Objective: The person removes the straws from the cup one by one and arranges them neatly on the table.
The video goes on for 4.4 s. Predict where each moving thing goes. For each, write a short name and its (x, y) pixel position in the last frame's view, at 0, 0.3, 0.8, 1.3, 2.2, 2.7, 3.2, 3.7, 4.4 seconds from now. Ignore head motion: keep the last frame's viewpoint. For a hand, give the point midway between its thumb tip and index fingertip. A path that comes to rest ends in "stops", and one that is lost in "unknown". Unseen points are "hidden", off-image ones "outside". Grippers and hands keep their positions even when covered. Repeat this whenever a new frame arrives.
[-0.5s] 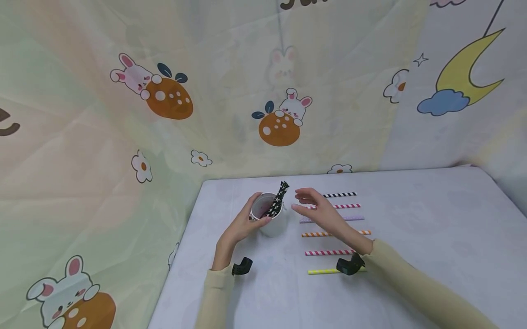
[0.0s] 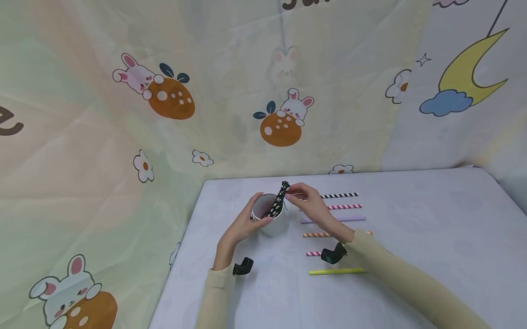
black straw with tiny white dots: hidden hidden (277, 200) (278, 200) (290, 184) (309, 165) (335, 178) (362, 185) (388, 192)
right hand: (288, 194) (285, 195) (283, 196) (284, 195) (297, 175) (318, 157) (335, 170) (354, 182) (377, 191)

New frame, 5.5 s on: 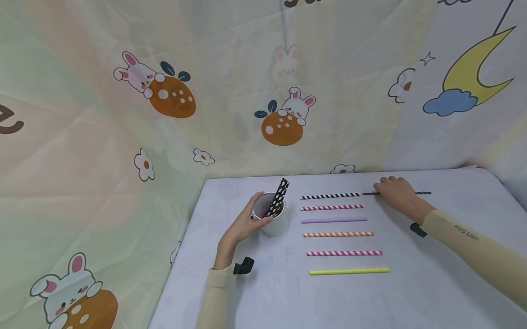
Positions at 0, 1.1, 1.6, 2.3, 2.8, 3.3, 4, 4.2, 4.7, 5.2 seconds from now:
black straw with white patches: hidden hidden hidden hidden hidden (278, 200) (278, 200) (279, 200) (282, 196) (288, 189)
right hand: (385, 192) (369, 190) (348, 183) (323, 187) (293, 194) (284, 199) (284, 199) (284, 199) (288, 189) (294, 182)

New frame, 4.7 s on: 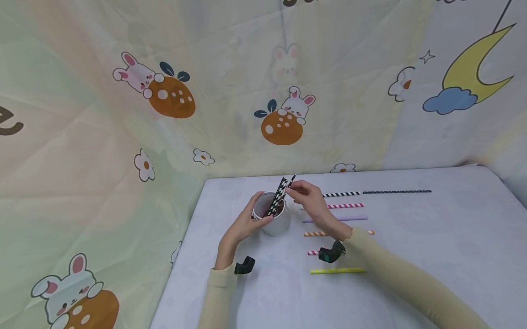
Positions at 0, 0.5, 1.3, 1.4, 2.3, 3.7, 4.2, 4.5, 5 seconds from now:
black straw with white patches: (282, 196) (288, 188) (299, 177) (301, 174) (327, 171) (395, 192) (399, 196) (401, 200) (403, 200)
right hand: (288, 189) (294, 182) (305, 171) (308, 169) (337, 164) (381, 195) (389, 199) (391, 202) (391, 203)

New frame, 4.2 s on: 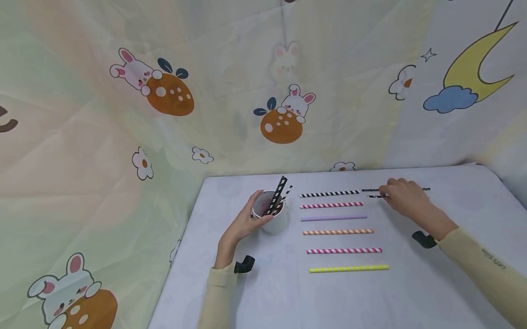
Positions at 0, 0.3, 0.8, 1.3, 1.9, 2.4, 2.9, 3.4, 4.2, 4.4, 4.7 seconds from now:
right hand: (388, 199) (390, 201) (390, 202) (390, 203) (391, 203) (385, 202) (367, 193) (360, 180) (330, 184) (317, 189) (300, 195)

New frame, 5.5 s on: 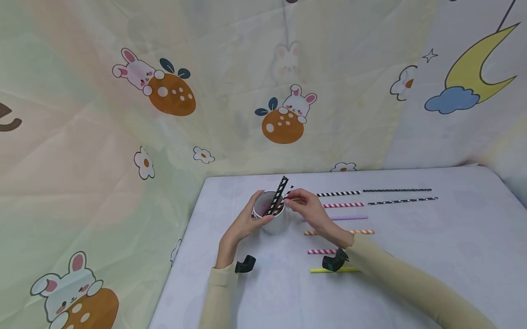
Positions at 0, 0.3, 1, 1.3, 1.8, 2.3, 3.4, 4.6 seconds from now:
white straw with black stripes: (282, 200) (281, 200) (281, 200) (281, 199) (282, 197) (287, 194) (316, 179) (356, 183)
right hand: (287, 199) (287, 200) (286, 202) (287, 200) (289, 194) (296, 188) (329, 176) (368, 181)

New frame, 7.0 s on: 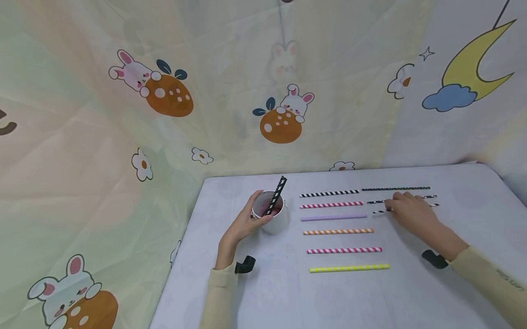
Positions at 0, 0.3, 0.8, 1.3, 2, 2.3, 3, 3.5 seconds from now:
right hand: (394, 212) (392, 214) (392, 214) (393, 214) (382, 209) (372, 199) (359, 187) (340, 183)

